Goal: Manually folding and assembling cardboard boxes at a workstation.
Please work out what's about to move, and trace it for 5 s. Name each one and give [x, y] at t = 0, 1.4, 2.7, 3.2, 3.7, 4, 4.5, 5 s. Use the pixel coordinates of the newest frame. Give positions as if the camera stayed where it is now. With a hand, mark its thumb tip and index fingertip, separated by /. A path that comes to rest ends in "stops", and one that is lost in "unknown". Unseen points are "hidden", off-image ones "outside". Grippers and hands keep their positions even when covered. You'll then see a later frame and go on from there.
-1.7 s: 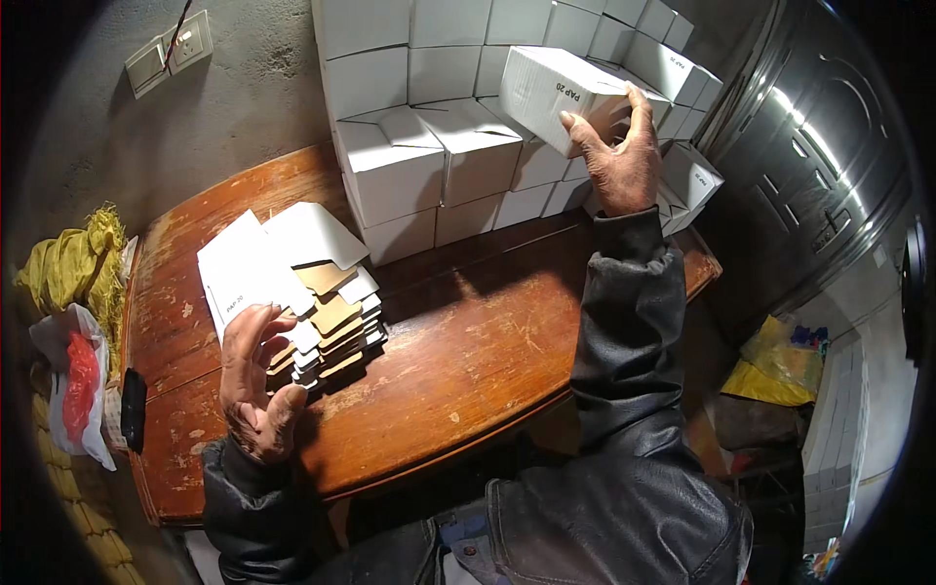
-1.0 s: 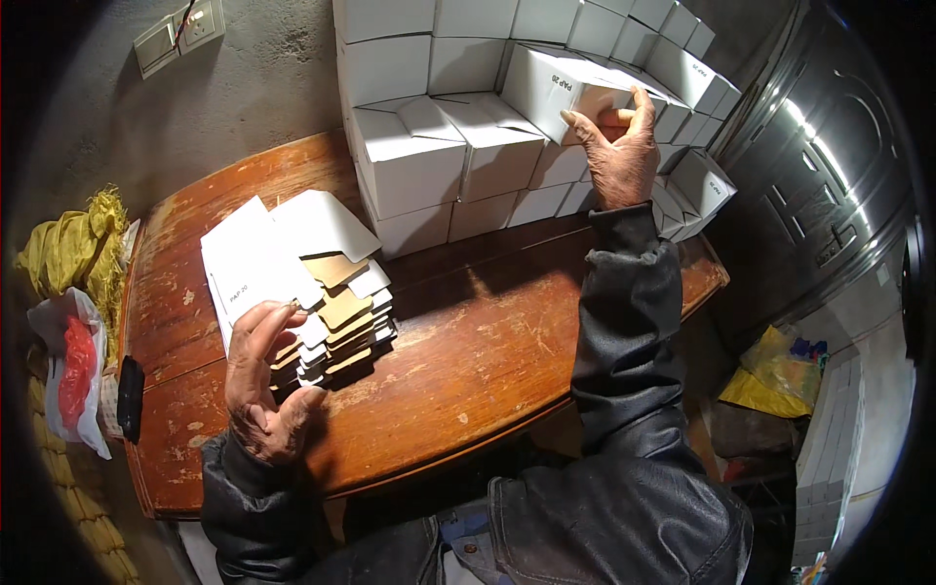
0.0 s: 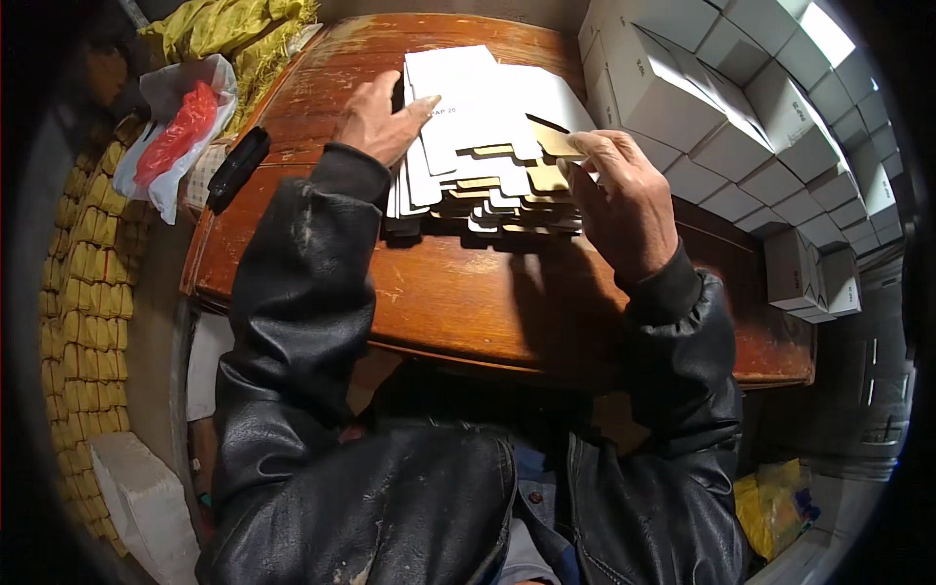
white cardboard box: [486, 105] [468, 99] [512, 77] [545, 101] [505, 118] [524, 147] [534, 202] [553, 242]
left hand: [435, 98]/[403, 91] [399, 85]/[360, 63] [408, 86]/[412, 61] [540, 174]/outside [383, 104]/[473, 90] [439, 142]/[487, 128] [503, 157]/[522, 154] [526, 181]/[547, 152]
right hand: [573, 168]/[578, 143] [468, 181]/[474, 125] [619, 119]/[633, 76] [577, 144]/[628, 73] [622, 173]/[657, 102] [669, 132]/[662, 85] [629, 198]/[624, 157] [587, 224]/[611, 196]

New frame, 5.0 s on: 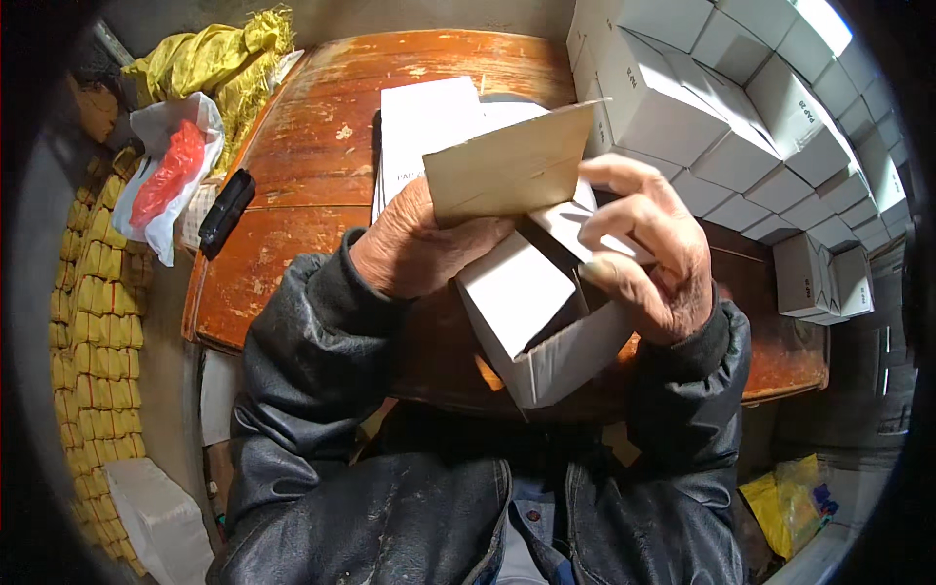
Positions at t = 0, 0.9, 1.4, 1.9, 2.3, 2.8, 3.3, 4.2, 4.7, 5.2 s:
white cardboard box: [541, 285] [548, 294] [551, 298] [551, 299] [550, 300] [555, 303] [554, 306] [528, 212] [547, 198] [578, 239]
left hand: [508, 222]/[531, 187] [561, 329]/[527, 148] [533, 343]/[531, 163] [519, 289]/[569, 220] [530, 294]/[579, 224] [527, 332]/[582, 232] [520, 327]/[558, 246] [456, 151]/[458, 105] [422, 128]/[495, 132] [415, 133]/[503, 137]
right hand: [574, 271]/[601, 235] [600, 219]/[598, 177] [606, 206]/[593, 189] [597, 221]/[587, 201] [601, 218]/[585, 203] [592, 255]/[575, 207] [577, 284]/[591, 237] [696, 300]/[654, 153] [673, 278]/[672, 149] [684, 342]/[686, 239]

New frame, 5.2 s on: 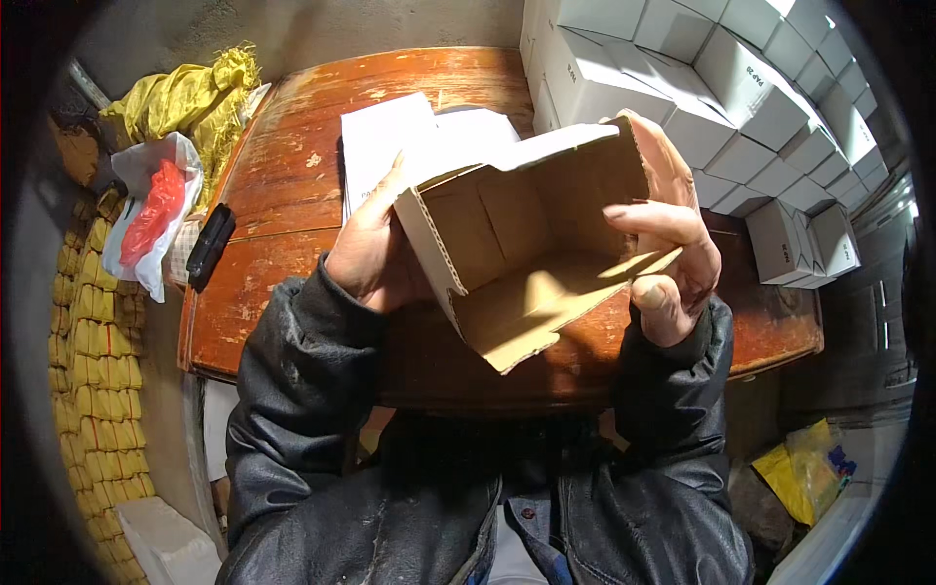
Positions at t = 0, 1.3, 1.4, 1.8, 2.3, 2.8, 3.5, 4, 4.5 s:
white cardboard box: [526, 234] [538, 237] [544, 247] [597, 313] [603, 319] [597, 316] [596, 322] [586, 316] [588, 321]
left hand: [373, 155]/[453, 149] [483, 252]/[449, 152] [495, 258]/[456, 155] [545, 283]/[524, 194] [557, 305]/[541, 194] [567, 296]/[536, 202] [606, 257]/[575, 179] [571, 271]/[570, 195] [516, 283]/[585, 244]
right hand: [638, 317]/[627, 218] [611, 231]/[608, 233] [616, 248]/[616, 248] [658, 304]/[656, 290] [631, 305]/[683, 247] [644, 299]/[659, 268] [630, 306]/[637, 293] [632, 302]/[639, 289] [643, 280]/[628, 233]

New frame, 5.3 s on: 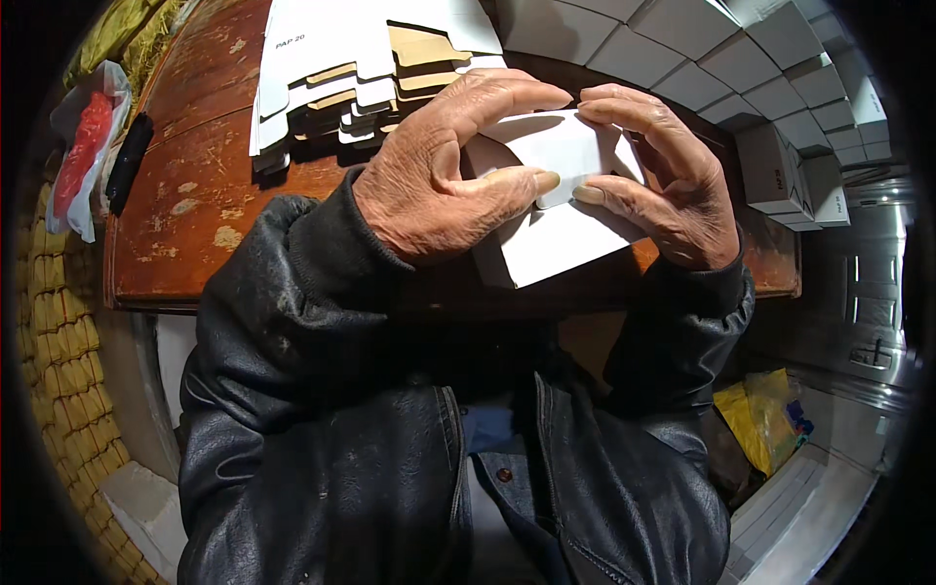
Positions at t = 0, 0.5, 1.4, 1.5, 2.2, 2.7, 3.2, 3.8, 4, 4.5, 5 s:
white cardboard box: [556, 197] [559, 200] [554, 204] [552, 205] [566, 213] [573, 203] [570, 218] [551, 217] [551, 215] [568, 238] [710, 260]
left hand: [548, 186]/[565, 99] [543, 168]/[566, 110] [555, 178]/[578, 121] [552, 173]/[573, 123] [560, 171]/[561, 96] [516, 107]/[534, 62] [486, 145]/[525, 106] [469, 131]/[518, 96] [473, 134]/[522, 102] [499, 156]/[529, 115] [536, 155]/[558, 121]
right hand: [586, 198]/[589, 115] [583, 181]/[583, 109] [592, 175]/[578, 105] [583, 176]/[572, 108] [643, 167]/[621, 118] [696, 203]/[658, 111] [602, 302]/[618, 144] [566, 296]/[611, 138] [563, 285]/[614, 143] [584, 299]/[637, 166] [706, 335]/[764, 205]

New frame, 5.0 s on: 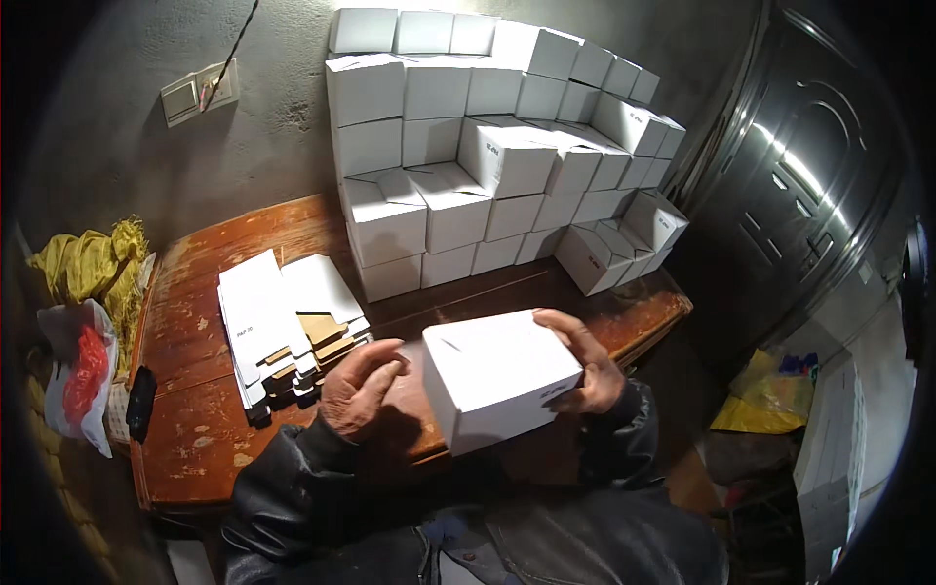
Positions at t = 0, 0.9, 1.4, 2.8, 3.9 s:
white cardboard box: [497, 377] [630, 108] [613, 120] [599, 114] [541, 128]
left hand: [394, 371]/[399, 345] [444, 405]/[454, 385] [442, 407]/[454, 386] [437, 413]/[451, 388] [443, 405]/[458, 382]
right hand: [545, 411]/[538, 313] [641, 115]/[681, 102] [619, 123]/[659, 111] [608, 125]/[652, 117] [450, 265]/[442, 252]

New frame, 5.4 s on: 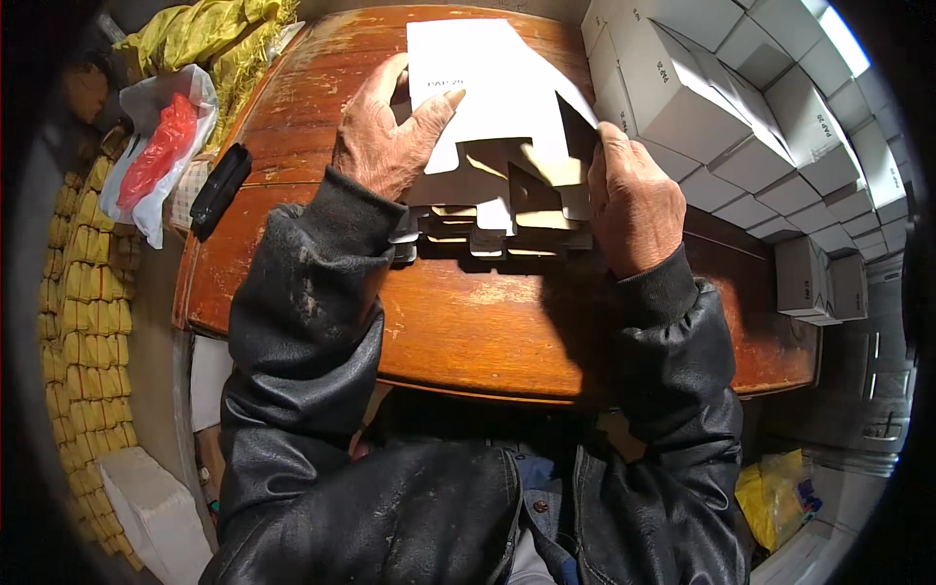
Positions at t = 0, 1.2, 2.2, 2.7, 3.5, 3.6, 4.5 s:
white cardboard box: [490, 99] [526, 125] [564, 196] [579, 220] [549, 224] [539, 224] [555, 260]
left hand: [473, 100]/[418, 57] [368, 63]/[456, 69] [391, 444]/[493, 10] [435, 472]/[525, 67] [506, 181]/[518, 117] [482, 133]/[514, 111] [515, 157]/[481, 80]
right hand: [605, 156]/[604, 135] [642, 192]/[657, 125] [597, 283]/[639, 264] [658, 412]/[768, 185] [633, 324]/[633, 213] [637, 337]/[644, 197] [645, 210]/[617, 217]

